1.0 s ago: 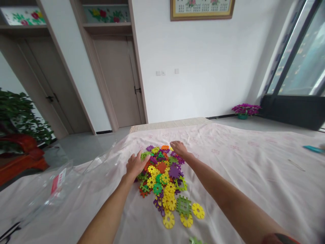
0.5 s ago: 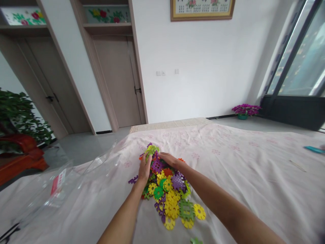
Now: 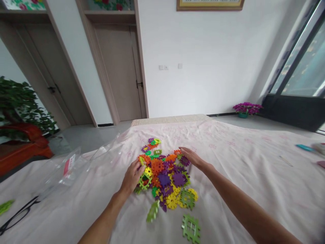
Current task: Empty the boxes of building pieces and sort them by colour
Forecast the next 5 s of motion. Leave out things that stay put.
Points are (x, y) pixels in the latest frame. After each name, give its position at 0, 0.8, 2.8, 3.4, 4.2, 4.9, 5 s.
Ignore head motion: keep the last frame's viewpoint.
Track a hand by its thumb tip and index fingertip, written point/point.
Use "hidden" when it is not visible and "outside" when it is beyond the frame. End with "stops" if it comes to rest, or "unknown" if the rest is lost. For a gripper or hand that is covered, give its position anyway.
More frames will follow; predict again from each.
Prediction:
pile of colourful building pieces: (162, 176) (154, 186) (134, 181) (135, 203) (122, 208) (131, 202) (131, 203)
left hand: (143, 166)/(145, 164) outside/(142, 213) (165, 145)/(159, 138) (150, 177)/(153, 170) (153, 211)/(156, 191) (142, 177)/(148, 167) (149, 174)/(154, 162)
right hand: (180, 149)/(177, 149) (180, 181)/(175, 171) (180, 169)/(176, 171) (179, 170)/(175, 172) (179, 171)/(174, 172) stops

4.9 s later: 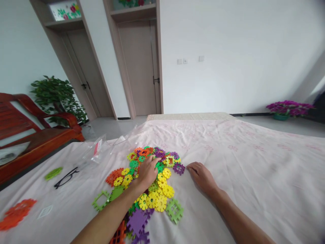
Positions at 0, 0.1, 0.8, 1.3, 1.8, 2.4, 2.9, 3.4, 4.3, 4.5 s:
pile of colourful building pieces: (145, 186) (145, 187) (148, 184) (162, 172) (164, 169) (163, 163) (165, 163) (165, 163) (173, 161) (174, 162)
left hand: (156, 167)/(161, 158) (162, 165)/(167, 155) (126, 234)/(125, 187) (169, 171)/(166, 156) (166, 234)/(174, 193) (188, 187)/(189, 173) (143, 169)/(142, 160) (144, 164)/(144, 158) (170, 182)/(162, 157) (175, 190)/(169, 162)
right hand: (190, 168)/(186, 170) (190, 168)/(186, 170) (190, 168)/(186, 169) (191, 168)/(186, 169) (193, 166)/(188, 165) (195, 167)/(190, 166) (199, 166)/(193, 161) (199, 166)/(192, 162) (191, 181)/(192, 157) (189, 179)/(188, 155)

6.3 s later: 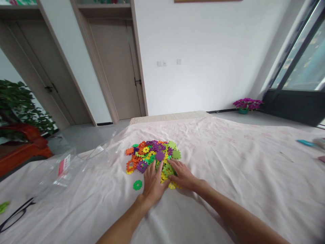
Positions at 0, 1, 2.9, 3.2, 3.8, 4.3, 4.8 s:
pile of colourful building pieces: (155, 159) (155, 164) (160, 158) (158, 153) (155, 162) (155, 167) (153, 164)
left hand: (169, 180)/(163, 162) (143, 149)/(138, 147) (165, 164)/(164, 152) (157, 145)/(156, 140) (144, 147)/(141, 146) (142, 163)/(139, 154) (163, 184)/(152, 160)
right hand: (171, 176)/(167, 160) (171, 145)/(172, 142) (165, 147)/(161, 152) (159, 139)/(156, 143) (160, 136)/(159, 138) (172, 170)/(167, 152) (161, 169)/(166, 152)

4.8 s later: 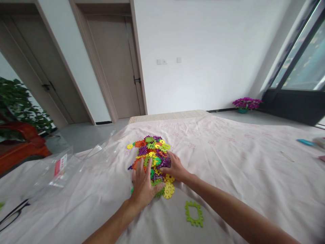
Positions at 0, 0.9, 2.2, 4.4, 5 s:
light green open frame piece: (194, 214) (194, 199) hidden hidden hidden
light green square piece: hidden hidden (174, 165) hidden (208, 144)
left hand: (163, 184)/(151, 160) (204, 226)/(204, 205) (130, 162)/(132, 160) stops
right hand: (161, 169)/(165, 151) (177, 150)/(173, 149) (187, 154)/(184, 151) unknown

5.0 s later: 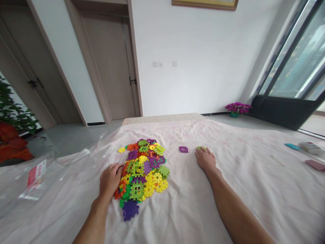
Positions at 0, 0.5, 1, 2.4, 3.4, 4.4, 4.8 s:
light green square piece: (164, 171) (163, 171) (175, 156) (201, 149) (201, 149) hidden hidden
light green lattice piece: hidden hidden (162, 174) (159, 174) (160, 174) (203, 149) (203, 149)
right hand: (197, 152)/(196, 149) (166, 177)/(165, 168) (177, 162)/(176, 155) (158, 185)/(155, 178) (166, 178)/(163, 169) (209, 150)/(212, 146) (174, 163)/(172, 163)

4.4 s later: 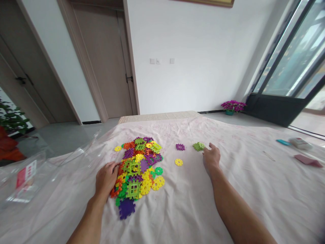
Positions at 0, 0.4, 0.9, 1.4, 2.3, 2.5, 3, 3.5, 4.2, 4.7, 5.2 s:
green gear piece: (158, 171) (158, 171) (159, 168) (191, 153) (200, 161) stops
yellow gear piece: (158, 183) (158, 183) (158, 183) (158, 183) (158, 183) (158, 183) (175, 162) hidden hidden (175, 162) (175, 162)
purple open frame piece: (157, 158) (157, 158) (157, 158) (157, 158) (157, 158) (157, 158) (157, 158) (158, 157) (164, 154) (178, 143) (178, 142)
right hand: (205, 147)/(208, 143) (171, 160)/(169, 161) (160, 166)/(160, 169) (192, 150)/(190, 152) (161, 188)/(160, 176) (160, 188)/(160, 178) (179, 163)/(177, 160) (166, 166)/(160, 161) (169, 156)/(166, 155) (184, 151)/(179, 147) (175, 154)/(172, 151)

